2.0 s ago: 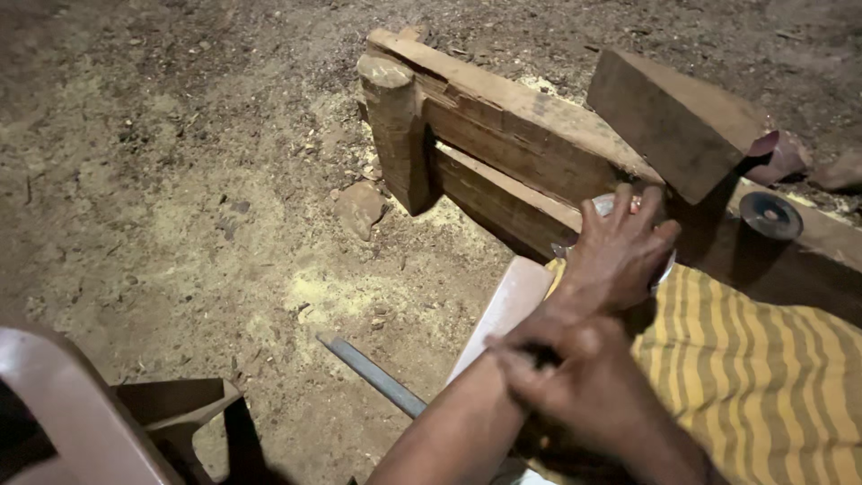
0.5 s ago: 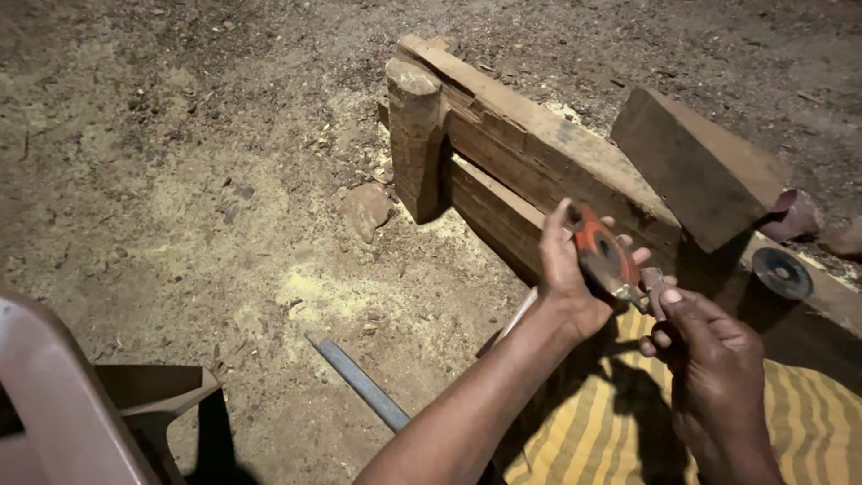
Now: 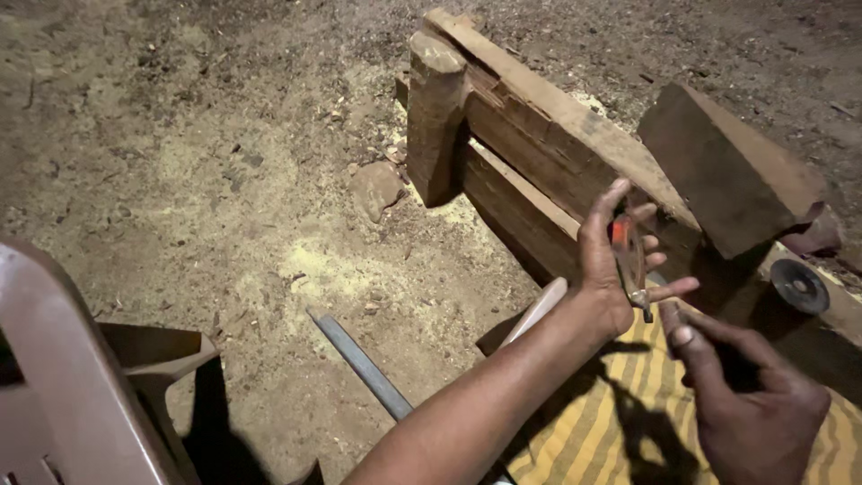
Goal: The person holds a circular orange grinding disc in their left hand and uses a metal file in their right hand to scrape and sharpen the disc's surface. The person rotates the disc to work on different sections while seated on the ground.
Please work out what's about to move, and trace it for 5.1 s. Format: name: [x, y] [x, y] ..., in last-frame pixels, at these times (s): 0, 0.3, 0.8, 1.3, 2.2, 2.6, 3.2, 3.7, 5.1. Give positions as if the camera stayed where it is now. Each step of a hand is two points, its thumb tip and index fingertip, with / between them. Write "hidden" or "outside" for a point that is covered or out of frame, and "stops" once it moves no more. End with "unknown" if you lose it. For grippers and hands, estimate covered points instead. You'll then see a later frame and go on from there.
small folded piece of sandpaper: [671, 321] [654, 281] [646, 300] [637, 297] [647, 282] [644, 285] [649, 309] [652, 284] [645, 273]
left hand: [613, 190]/[651, 213] [637, 182]/[661, 203] [630, 181]/[645, 204] [619, 186]/[637, 204] [622, 192]/[637, 211] [619, 199]/[641, 216] stops
right hand: [687, 335]/[691, 318] [658, 291]/[673, 290] [664, 305]/[674, 300] [650, 287]/[660, 290] [648, 310]/[659, 303] [654, 309]/[665, 301] [663, 306]/[672, 299] [658, 317]/[668, 308] [660, 296]/[666, 285]

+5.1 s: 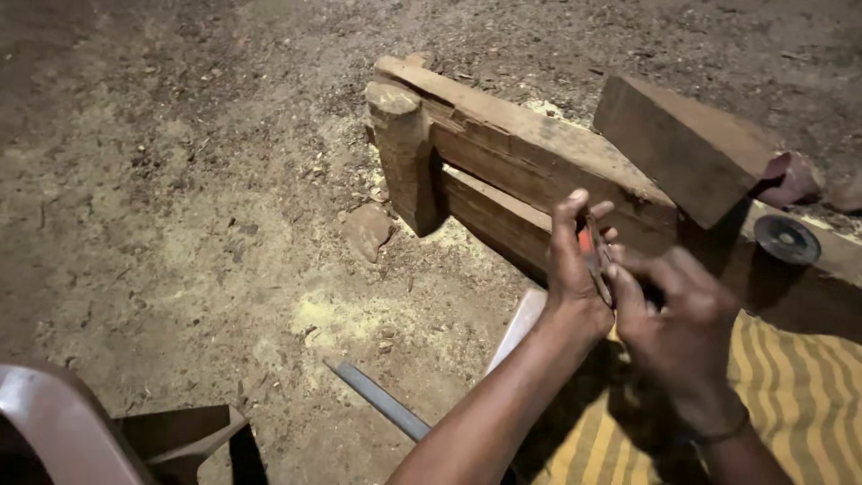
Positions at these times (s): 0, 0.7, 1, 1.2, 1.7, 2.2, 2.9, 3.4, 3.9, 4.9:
orange metal cutter disc: [594, 257] [585, 243] [591, 240] [588, 237] [593, 245] [594, 235] [582, 240] [614, 250] [615, 260] [611, 257]
small folded piece of sandpaper: [607, 260] [667, 283] [629, 279] [616, 280] [638, 309] [608, 254] [608, 269] [617, 273] [607, 292] [598, 294]
left hand: [574, 195]/[610, 208] [541, 194]/[601, 196] [546, 187]/[605, 187] [549, 192]/[593, 182] [561, 193]/[583, 187] [580, 202]/[596, 189] [553, 215]/[578, 182] [551, 210]/[629, 195] [574, 212]/[618, 220] [579, 204]/[618, 219]
right hand: [626, 279]/[629, 267] [688, 294]/[674, 284] [643, 286]/[636, 264] [629, 291]/[624, 266] [638, 309]/[644, 293] [618, 289]/[629, 280] [617, 280]/[622, 271] [640, 305]/[640, 285] [614, 292]/[615, 272] [616, 295]/[618, 268]

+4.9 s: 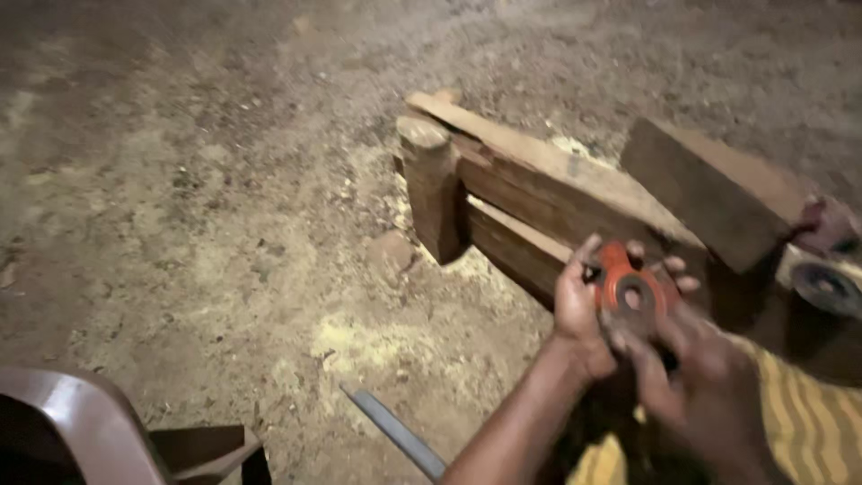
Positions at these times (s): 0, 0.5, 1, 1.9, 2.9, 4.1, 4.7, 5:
orange metal cutter disc: [630, 294] [625, 272] [635, 286] [608, 274] [615, 289] stops
small folded piece of sandpaper: [618, 331] [609, 288] [617, 304] [615, 320] [629, 346] [611, 317] [611, 324] [614, 327]
left hand: [597, 240]/[638, 256] [607, 243]/[648, 260] [601, 247]/[650, 268] [555, 240]/[616, 224] [559, 238]/[607, 255] [574, 243]/[610, 276] [573, 241]/[606, 271] [570, 242]/[602, 270]
right hand: [636, 333]/[639, 306] [638, 318]/[642, 296] [638, 327]/[646, 286] [629, 357]/[631, 324] [626, 353]/[616, 319] [613, 345]/[605, 316] [610, 343]/[609, 313] [614, 345]/[612, 318]

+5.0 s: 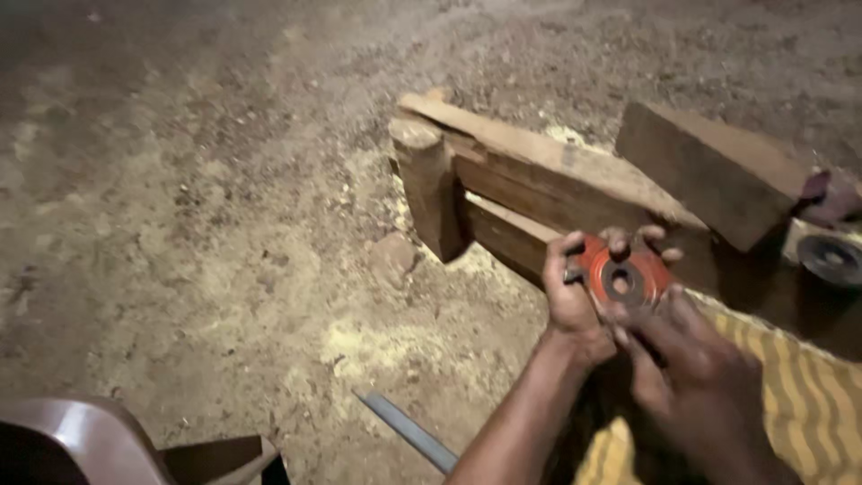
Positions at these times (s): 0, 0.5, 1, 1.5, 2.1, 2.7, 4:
orange metal cutter disc: [621, 280] [615, 275] [609, 264] [611, 276] [608, 272] [599, 269] [594, 273]
small folded piece of sandpaper: [616, 321] [612, 316] [591, 289] [609, 319] [601, 300] [616, 319] [624, 333]
left hand: [568, 236]/[602, 263] [570, 229]/[605, 258] [573, 238]/[612, 269] [555, 231]/[593, 257] [555, 240]/[600, 254] [547, 242]/[592, 244] [541, 249]/[583, 241]
right hand: [616, 339]/[613, 311] [617, 329]/[614, 302] [614, 323]/[609, 292] [615, 343]/[609, 315] [624, 342]/[615, 313] [628, 340]/[626, 319] [625, 337]/[625, 314]

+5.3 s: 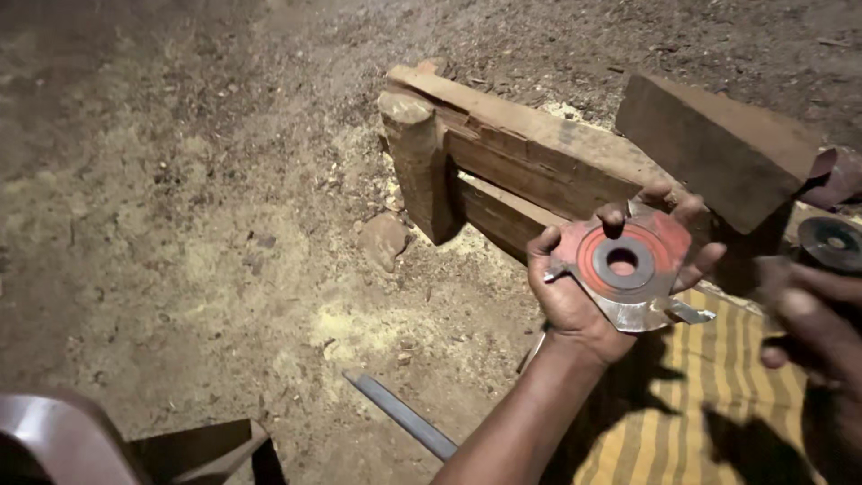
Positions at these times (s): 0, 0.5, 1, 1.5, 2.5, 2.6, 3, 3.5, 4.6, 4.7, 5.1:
orange metal cutter disc: [621, 263] [605, 262] [594, 261] [605, 269] [606, 264] [612, 279] [626, 281] [621, 290] [604, 256] [606, 273] [586, 261]
small folded piece of sandpaper: [772, 276] [834, 269] [653, 321] [618, 327] [594, 288] [602, 313] [623, 323] [775, 254] [583, 322] [619, 284] [743, 258]
left hand: [546, 224]/[605, 233] [529, 216]/[600, 199] [536, 222]/[604, 223] [558, 226]/[611, 245] [587, 231]/[624, 263] [582, 224]/[616, 250] [591, 219]/[624, 255] [575, 234]/[614, 256] [574, 218]/[624, 231] [572, 218]/[619, 229] [540, 220]/[565, 241]
right hand: [791, 306]/[786, 282] [787, 335]/[780, 322] [675, 347]/[677, 318] [625, 349]/[616, 314] [622, 324]/[614, 289] [619, 331]/[599, 290] [634, 338]/[613, 297] [642, 260]/[636, 227] [604, 335]/[580, 278] [638, 283]/[627, 244] [744, 275]/[737, 260]

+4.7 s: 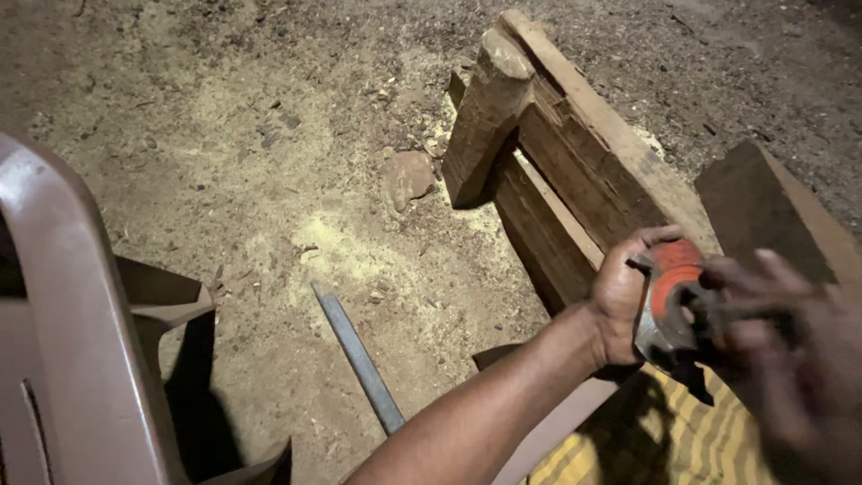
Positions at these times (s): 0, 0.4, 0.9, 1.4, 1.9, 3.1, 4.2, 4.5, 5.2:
orange metal cutter disc: [680, 304] [685, 284] [675, 279] [674, 271] [693, 276] [683, 285] [697, 287] [699, 280] [688, 283]
small folded piece of sandpaper: [714, 321] [826, 351] [682, 341] [691, 324] [687, 342] [681, 357] [682, 328] [705, 330] [707, 340]
left hand: [670, 238]/[726, 269] [650, 224]/[680, 255] [639, 231]/[679, 260] [627, 231]/[676, 257] [640, 226]/[700, 240] [637, 228]/[694, 242] [643, 238]/[695, 261] [647, 234]/[704, 264] [637, 239]/[689, 258]
right hand: [747, 329]/[740, 286] [824, 366]/[812, 350] [694, 360]/[712, 344] [700, 360]/[710, 342] [703, 365]/[710, 340] [701, 363]/[712, 345] [686, 371]/[695, 352] [704, 359]/[712, 347] [701, 369]/[708, 351]

